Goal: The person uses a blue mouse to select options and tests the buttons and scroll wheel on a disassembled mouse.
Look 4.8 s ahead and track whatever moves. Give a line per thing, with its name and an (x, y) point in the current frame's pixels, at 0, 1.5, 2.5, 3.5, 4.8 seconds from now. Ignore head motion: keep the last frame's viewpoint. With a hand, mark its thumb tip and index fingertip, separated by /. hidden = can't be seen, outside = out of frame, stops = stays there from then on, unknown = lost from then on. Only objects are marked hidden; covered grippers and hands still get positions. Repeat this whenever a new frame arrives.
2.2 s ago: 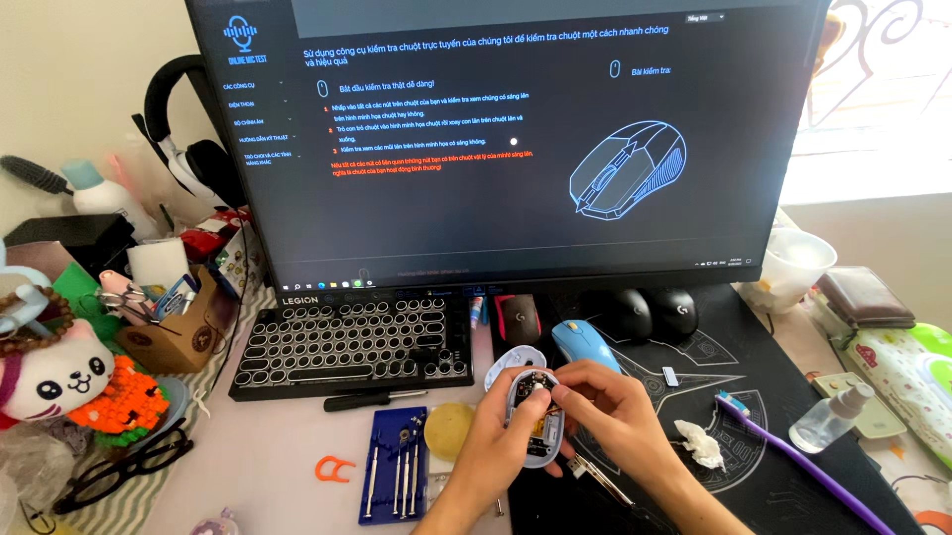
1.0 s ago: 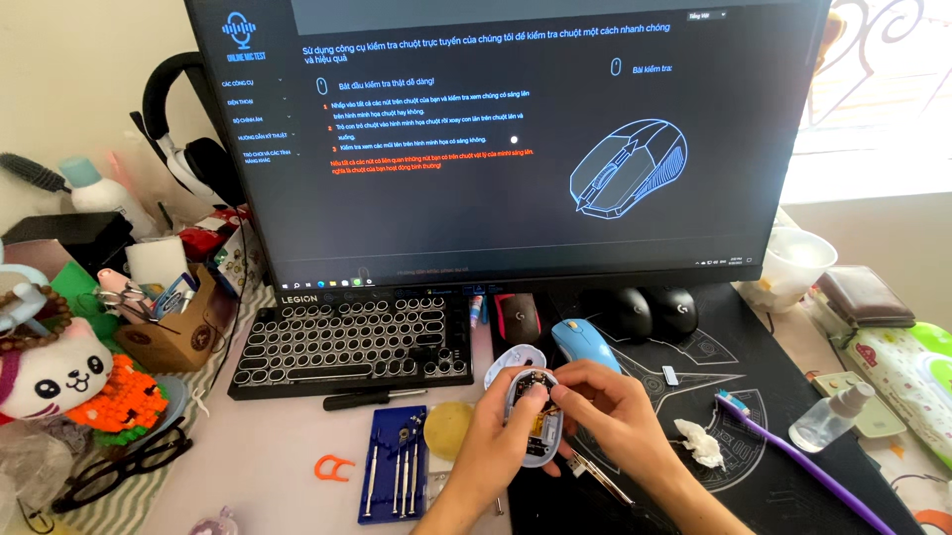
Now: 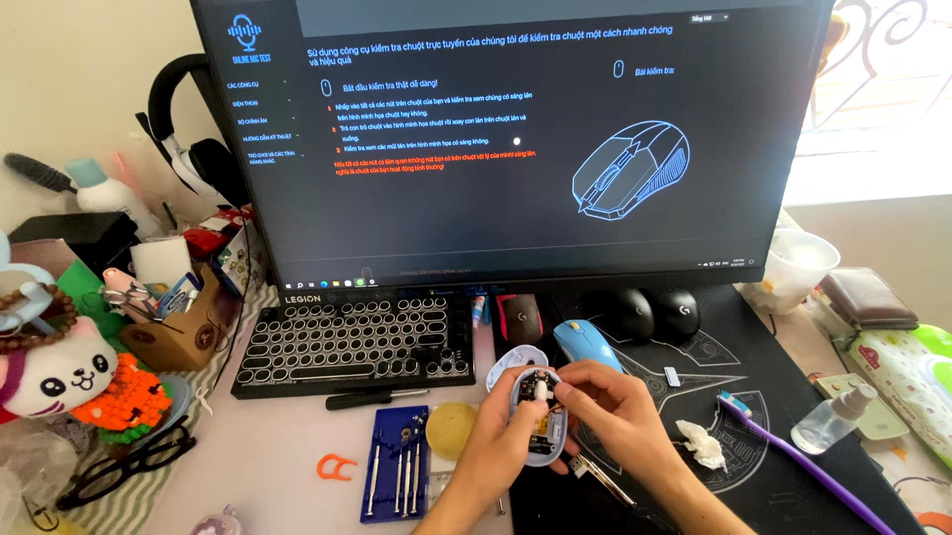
left hand: (542, 403)/(557, 376) (528, 388)/(564, 370) (526, 387)/(560, 369) (527, 383)/(558, 366) (504, 369)/(539, 357)
right hand: (559, 389)/(550, 397) (562, 385)/(549, 396) (559, 386)/(551, 397) (574, 376)/(550, 391) (604, 350)/(586, 367)

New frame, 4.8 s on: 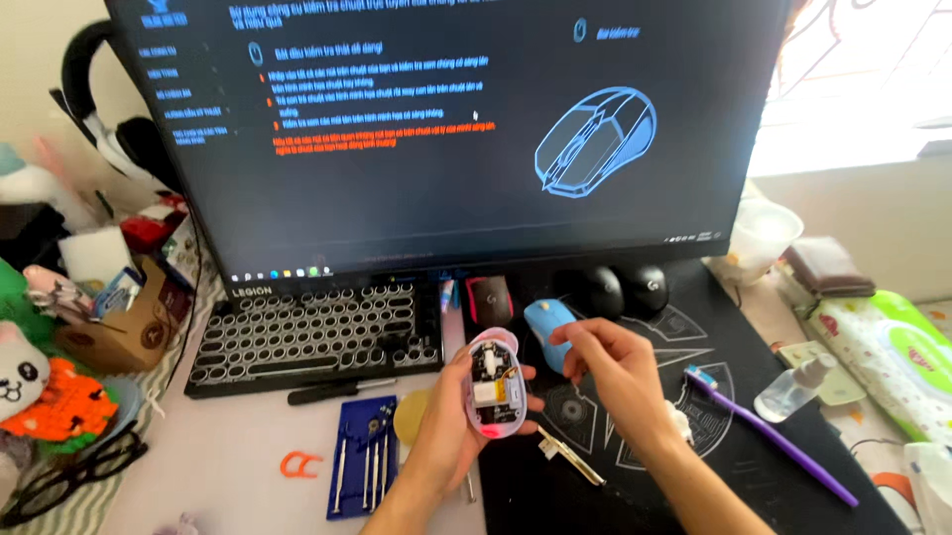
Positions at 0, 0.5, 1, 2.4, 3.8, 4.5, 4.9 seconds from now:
disassembled lavender mouse: (495, 388) (487, 364) (493, 370) (521, 380) (500, 378) (512, 388) (514, 391)
left hand: (471, 354)/(506, 340) (426, 340)/(479, 315) (450, 348)/(490, 317) (508, 374)/(497, 346) (474, 356)/(492, 339) (491, 364)/(494, 361) (494, 366)/(497, 364)
right hand: (571, 330)/(553, 348) (545, 346)/(540, 333) (546, 352)/(534, 342) (546, 366)/(539, 359) (541, 357)/(535, 360) (532, 363)/(523, 363) (532, 362)/(524, 366)

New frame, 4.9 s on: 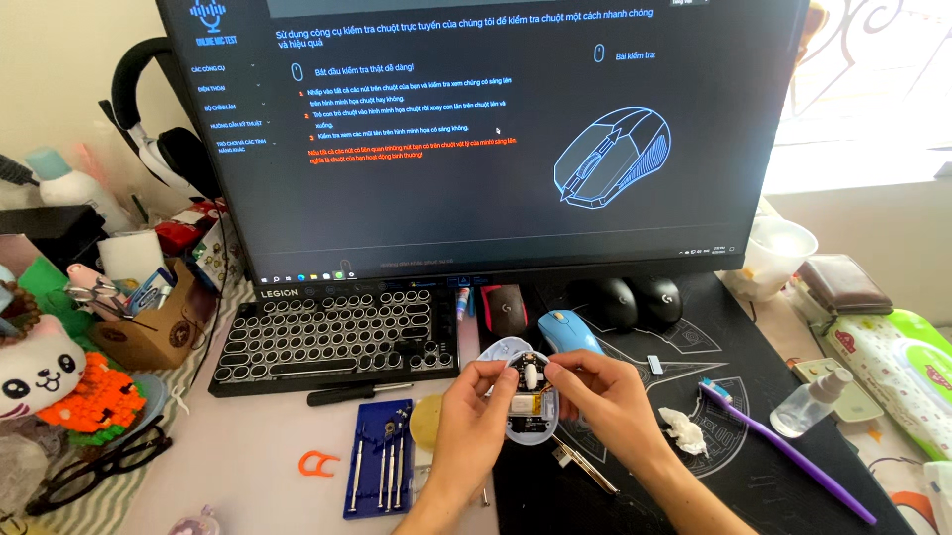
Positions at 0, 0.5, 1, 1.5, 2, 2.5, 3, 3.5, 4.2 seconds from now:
disassembled lavender mouse: (531, 398) (532, 401) (519, 392) (497, 387) stops
light blue mouse: (570, 336) (570, 336) (569, 337) (556, 350) (556, 348) (568, 339) stops
left hand: (512, 373)/(515, 371) (516, 373)/(517, 371) (497, 364)/(506, 368) (478, 355)/(513, 353) stops
right hand: (549, 370)/(541, 374) (550, 371)/(543, 377) (559, 332)/(558, 310) (551, 363)/(543, 331) (550, 362)/(542, 331) (559, 353)/(557, 322) (545, 346)/(547, 318) (545, 347)/(547, 318) (555, 344)/(555, 317)

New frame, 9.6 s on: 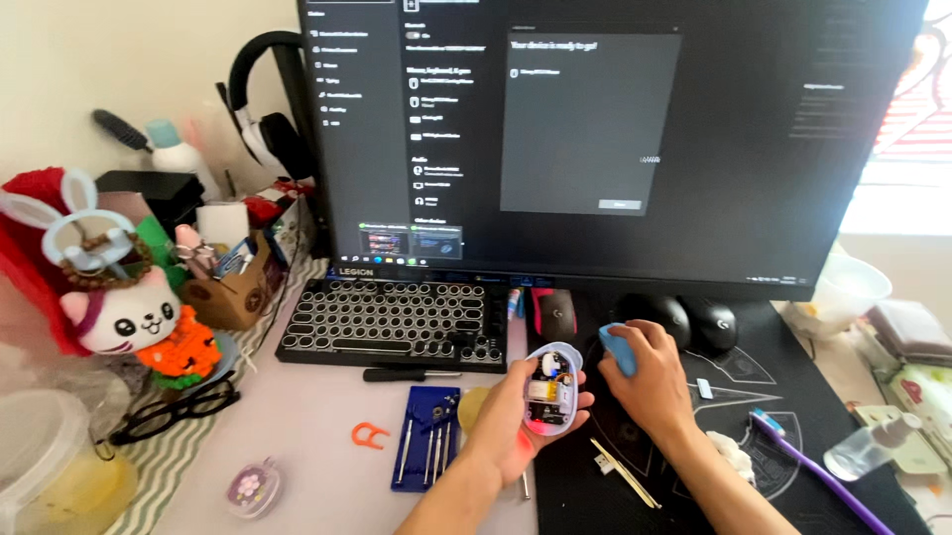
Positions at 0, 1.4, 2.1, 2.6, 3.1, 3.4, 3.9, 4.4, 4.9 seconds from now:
disassembled lavender mouse: (552, 391) (557, 384) (560, 385) (559, 383) (575, 393) (574, 392) (575, 393) (569, 394) (565, 396)
light blue mouse: (622, 349) (632, 344) (630, 346) (636, 345) (651, 343) stops
left hand: (538, 361)/(571, 365) (541, 352)/(576, 355) (543, 351)/(578, 355) (543, 350)/(579, 356) (550, 360)/(581, 358) (550, 357)/(589, 360) (563, 362)/(589, 358) (580, 370)/(588, 361) (579, 365)/(586, 366)
right hand: (610, 358)/(610, 331) (613, 351)/(617, 328) (613, 356)/(614, 330) (617, 344)/(615, 329) (601, 366)/(597, 377) (600, 366)/(596, 377) (601, 368)/(596, 377) (594, 373)/(591, 382) (590, 374)/(588, 386)

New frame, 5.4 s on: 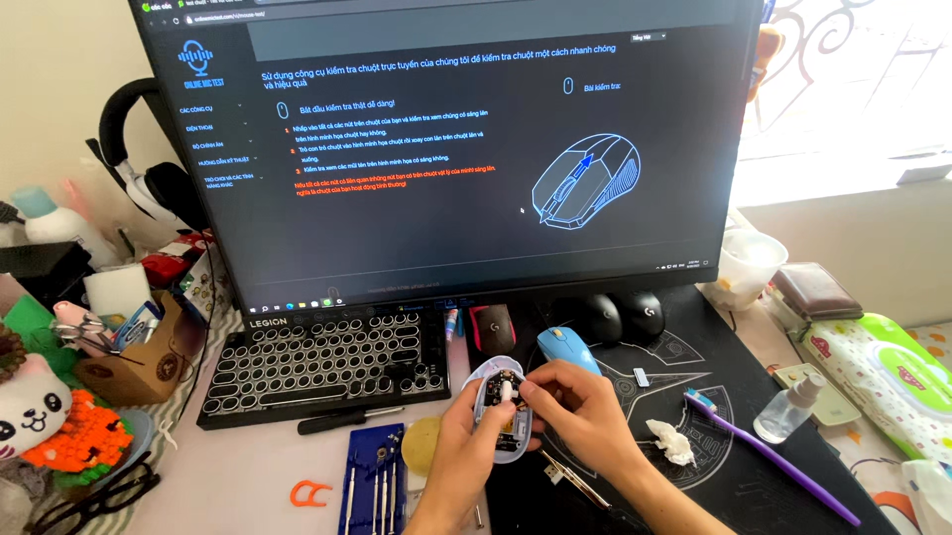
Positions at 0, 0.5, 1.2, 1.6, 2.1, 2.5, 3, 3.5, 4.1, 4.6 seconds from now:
disassembled lavender mouse: (503, 416) (503, 417) (504, 417) (506, 416) (484, 378) (501, 382) (513, 396) (520, 401) (520, 402) (488, 397)
left hand: (510, 402)/(519, 377) (510, 401)/(521, 379) (510, 389)/(521, 377) (489, 388)/(517, 385) (505, 393)/(471, 354) (483, 385)/(469, 361) (494, 390)/(492, 373) (504, 395)/(500, 374) (505, 396)/(501, 375) (467, 381)/(494, 374)
right hand: (525, 388)/(523, 397) (523, 389)/(524, 400) (525, 389)/(521, 399) (526, 389)/(525, 397) (504, 421)/(510, 378) (523, 394)/(517, 384) (531, 386)/(528, 389) (534, 386)/(535, 397) (535, 386)/(536, 399) (521, 404)/(500, 401)

